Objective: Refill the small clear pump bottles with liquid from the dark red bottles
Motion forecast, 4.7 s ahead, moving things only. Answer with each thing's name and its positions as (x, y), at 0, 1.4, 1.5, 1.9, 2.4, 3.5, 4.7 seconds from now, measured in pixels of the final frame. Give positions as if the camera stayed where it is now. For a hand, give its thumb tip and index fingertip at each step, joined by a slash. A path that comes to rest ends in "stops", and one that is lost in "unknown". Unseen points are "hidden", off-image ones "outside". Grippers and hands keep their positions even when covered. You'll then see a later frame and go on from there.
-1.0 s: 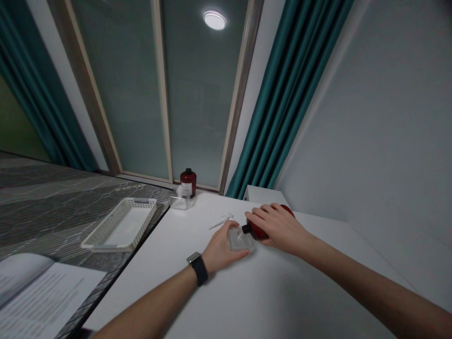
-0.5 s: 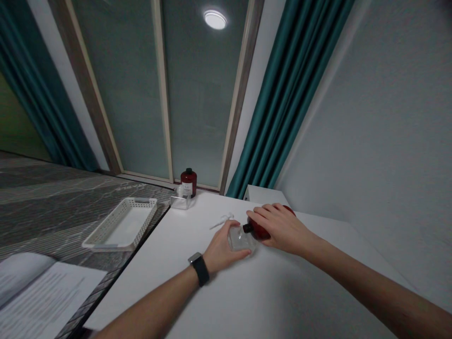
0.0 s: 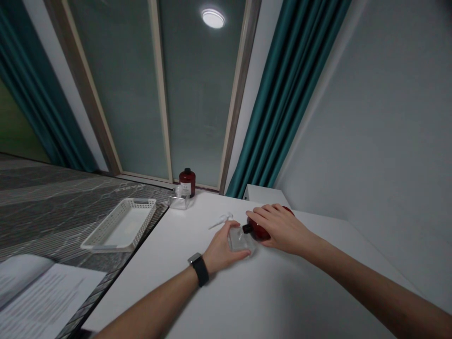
small clear square bottle: (242, 241) (247, 246) (246, 246) (244, 248) (248, 247) (249, 247) (251, 244)
left hand: (248, 253)/(240, 228) (243, 259)/(243, 235) (243, 259)/(243, 234) (235, 264)/(239, 236) (236, 263)/(240, 237) (236, 260)/(240, 235) (234, 252)/(237, 228)
right hand: (257, 237)/(246, 217) (280, 230)/(293, 212) (286, 239)/(283, 220) (257, 257)/(243, 233) (260, 258)/(245, 249) (264, 231)/(279, 212) (281, 238)/(279, 229)

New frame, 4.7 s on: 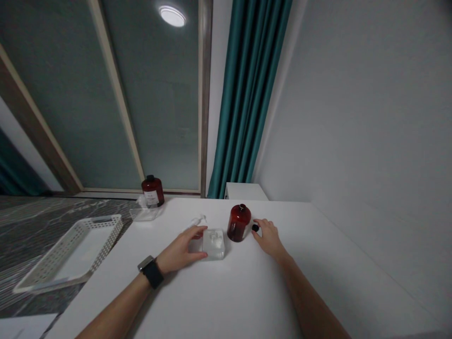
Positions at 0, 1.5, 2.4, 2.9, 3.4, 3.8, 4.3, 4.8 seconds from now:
black bottle cap: (256, 227) (258, 215) (256, 218) (251, 206) (241, 211) stops
left hand: (205, 254)/(208, 229) (213, 232)/(216, 219) (247, 225)/(242, 211) (247, 226)/(240, 211) (246, 226)/(242, 211) stops
right hand: (254, 230)/(252, 222) (258, 218)/(256, 213) (257, 219)/(252, 213) (253, 207)/(253, 206) (246, 211)/(241, 208) (248, 212)/(243, 210) (251, 212)/(246, 211) (252, 212)/(248, 208)

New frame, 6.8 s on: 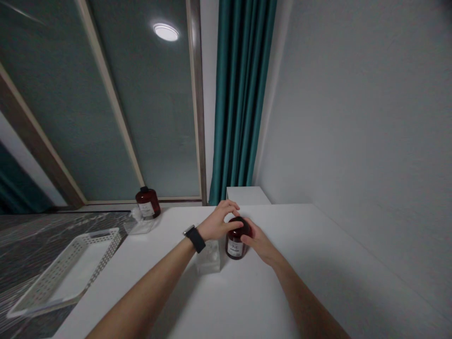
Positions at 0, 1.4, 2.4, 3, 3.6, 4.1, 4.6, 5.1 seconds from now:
dark red bottle: (237, 239) (238, 238) (237, 231) (231, 220) stops
black bottle cap: (239, 219) (240, 220) (240, 213) (235, 205) stops
white pump head with tube: (191, 232) (191, 232) (191, 232) (191, 232) (187, 233) (188, 226) (203, 246) (215, 244)
left hand: (242, 224)/(240, 221) (244, 222)/(241, 221) (186, 234)/(190, 234) (183, 242)/(182, 235) (181, 239)/(180, 242) (182, 234)/(181, 235) (197, 247)/(200, 245) (199, 250)/(201, 236)
right hand: (242, 237)/(236, 220) (242, 237)/(235, 218) (244, 226)/(243, 213) (249, 223)/(246, 211) (238, 232)/(231, 215) (233, 240)/(226, 226) (224, 246)/(220, 236) (232, 237)/(230, 236)

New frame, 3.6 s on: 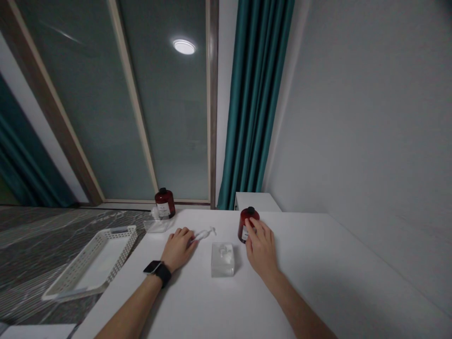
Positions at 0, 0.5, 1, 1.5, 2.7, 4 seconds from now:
white pump head with tube: (203, 234) (206, 227) (224, 246) (234, 246) (233, 235) (223, 245)
left hand: (195, 240)/(194, 243) (197, 235)/(196, 236) (213, 248)/(215, 247) (215, 251)/(217, 238) (220, 263)/(222, 248) (220, 263)/(220, 253)
right hand: (252, 237)/(245, 219) (248, 244)/(241, 229) (239, 250)/(235, 240) (247, 241)/(244, 240) (237, 231)/(234, 218) (226, 253)/(226, 231)

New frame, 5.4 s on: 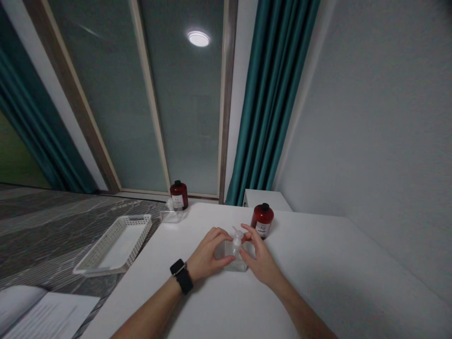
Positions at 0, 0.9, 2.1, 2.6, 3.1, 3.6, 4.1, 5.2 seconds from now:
right hand: (240, 249)/(241, 227) (239, 248)/(242, 224) (238, 247)/(241, 224) (237, 247)/(240, 225) (236, 248)/(238, 225) (236, 248)/(244, 223) (240, 251)/(236, 230) (242, 266)/(237, 240)

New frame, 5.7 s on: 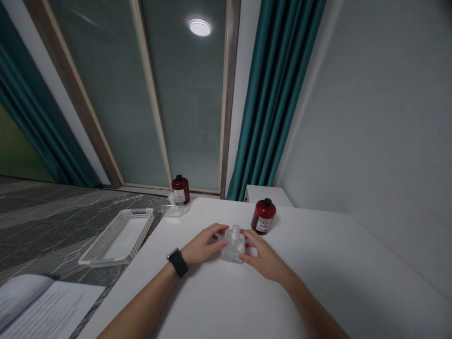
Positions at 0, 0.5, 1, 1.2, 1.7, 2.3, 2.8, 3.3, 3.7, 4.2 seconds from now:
dark red bottle: (263, 217) (263, 217) (263, 217) (262, 215) (240, 212) (238, 203) stops
small clear square bottle: (234, 248) (233, 245) (233, 245) (234, 246) (233, 246) (233, 246) (234, 246) (253, 249) (278, 241) (301, 227)
black bottle cap: (267, 202) (267, 202) (267, 202) (266, 201) (242, 198) (241, 190) stops
white pump head with tube: (235, 232) (235, 231) (235, 231) (235, 231) (235, 231) (236, 231) (235, 231) (254, 235) (280, 229) (303, 218)
left hand: (227, 242)/(231, 230) (226, 247)/(230, 229) (225, 253)/(230, 230) (226, 251)/(230, 229) (224, 248)/(228, 232) (224, 248)/(228, 232) (226, 249)/(229, 233) (243, 255)/(246, 233) (270, 246)/(273, 227) (296, 231)/(294, 216)
right hand: (241, 255)/(236, 232) (252, 237)/(247, 230) (269, 222)/(280, 210) (265, 222)/(273, 210) (252, 230)/(248, 214) (245, 222)/(236, 212) (243, 253)/(239, 232) (264, 256)/(257, 236) (288, 250)/(282, 228) (326, 232)/(319, 227)

